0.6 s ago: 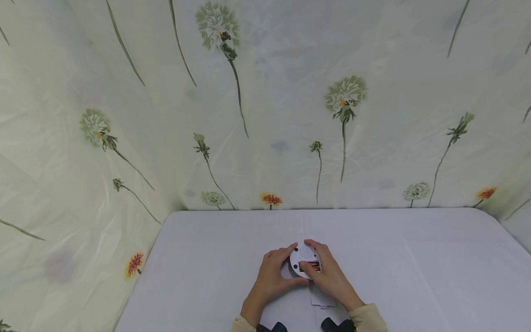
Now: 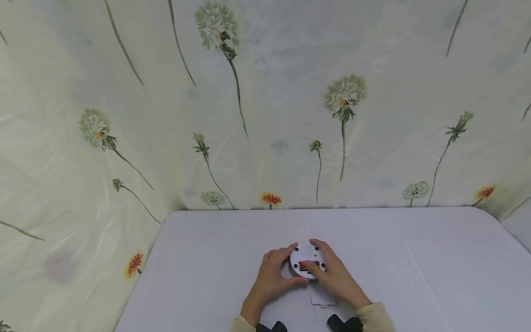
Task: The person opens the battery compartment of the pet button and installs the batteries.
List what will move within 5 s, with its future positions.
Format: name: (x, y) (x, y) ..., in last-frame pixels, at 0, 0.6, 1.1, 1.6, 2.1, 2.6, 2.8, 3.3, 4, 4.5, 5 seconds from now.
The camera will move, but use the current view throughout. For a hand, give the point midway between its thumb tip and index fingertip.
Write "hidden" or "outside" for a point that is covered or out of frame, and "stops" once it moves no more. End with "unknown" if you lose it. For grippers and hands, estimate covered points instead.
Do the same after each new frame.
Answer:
white battery compartment cover: (322, 295) (322, 295) (322, 295) (322, 297) (323, 298) (323, 296) (324, 293) (322, 286) (315, 274) (308, 270) (306, 267)
right hand: (316, 247) (335, 266) (330, 290) (328, 299) (330, 298) (329, 293) (329, 291) (328, 284) (320, 273) (316, 269) (316, 268)

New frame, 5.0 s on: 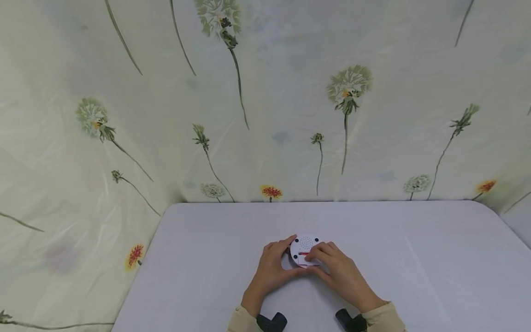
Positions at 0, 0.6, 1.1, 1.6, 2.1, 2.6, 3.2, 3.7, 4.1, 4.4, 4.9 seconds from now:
right hand: (316, 262) (317, 259) (317, 262) (318, 261) (321, 244) (323, 245) (323, 246) (322, 245) (324, 246) (325, 250) (326, 245)

